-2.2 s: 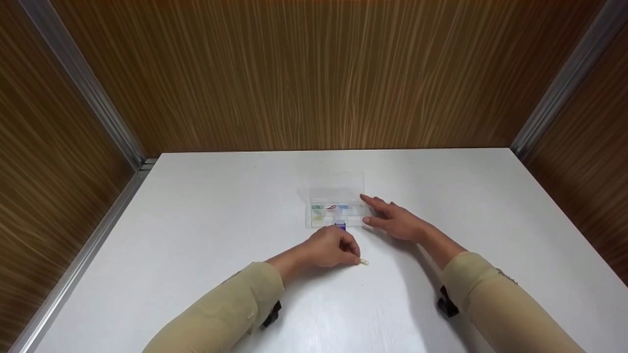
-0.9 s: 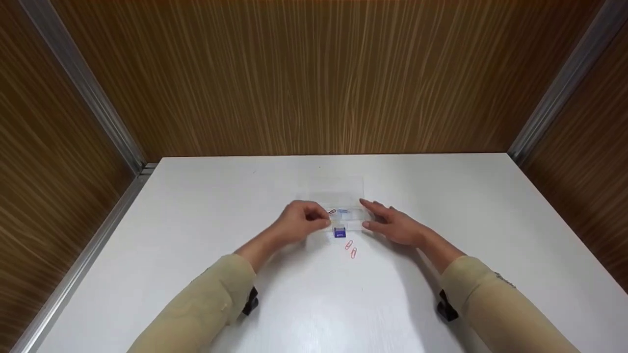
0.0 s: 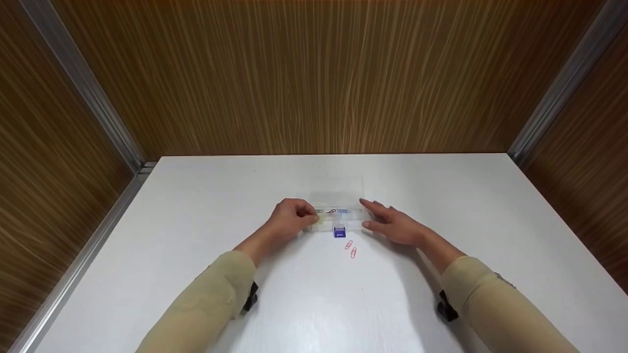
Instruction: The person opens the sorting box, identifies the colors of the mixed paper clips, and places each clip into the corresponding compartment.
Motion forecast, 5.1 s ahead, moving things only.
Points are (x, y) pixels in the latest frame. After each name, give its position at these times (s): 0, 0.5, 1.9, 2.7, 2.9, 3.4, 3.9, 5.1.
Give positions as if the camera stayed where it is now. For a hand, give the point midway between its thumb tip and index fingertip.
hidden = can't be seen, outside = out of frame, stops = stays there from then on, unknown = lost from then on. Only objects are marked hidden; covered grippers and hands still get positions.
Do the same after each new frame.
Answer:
left hand: (322, 216) (321, 217) (355, 241) (356, 242) (355, 242) (355, 244) (352, 248) (350, 253)

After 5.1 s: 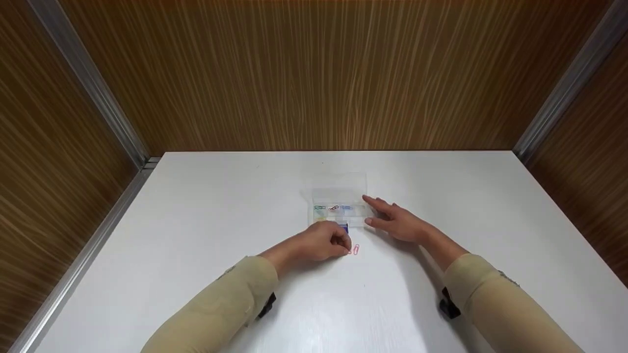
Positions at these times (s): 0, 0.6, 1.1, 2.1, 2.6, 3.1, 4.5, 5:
red paper clip: (349, 251) (350, 252) (348, 250) (349, 244) (349, 217) (352, 208) hidden hidden
left hand: (353, 249) (353, 249) (353, 247) (353, 240) (354, 214) (356, 206) (360, 242) (362, 243)

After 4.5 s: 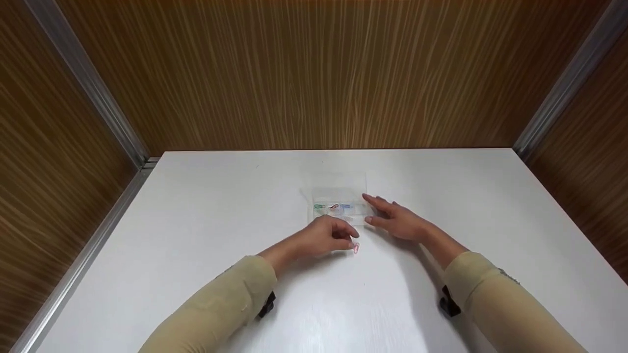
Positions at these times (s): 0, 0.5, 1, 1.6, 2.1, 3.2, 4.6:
left hand: (360, 240) (362, 242) (364, 243) (364, 246) (363, 247) (362, 251) (357, 256)

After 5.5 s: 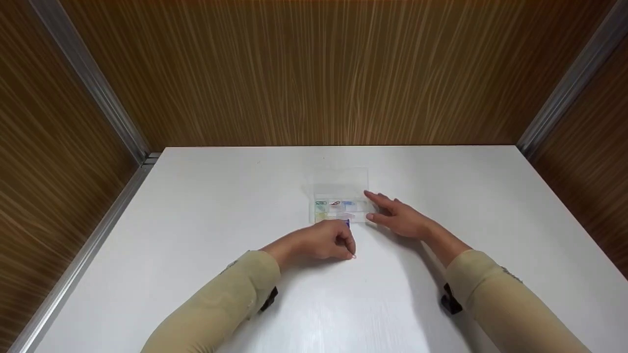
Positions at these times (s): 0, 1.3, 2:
red paper clip: (353, 257) (353, 240) (353, 205)
left hand: (357, 254) (359, 239) (358, 204)

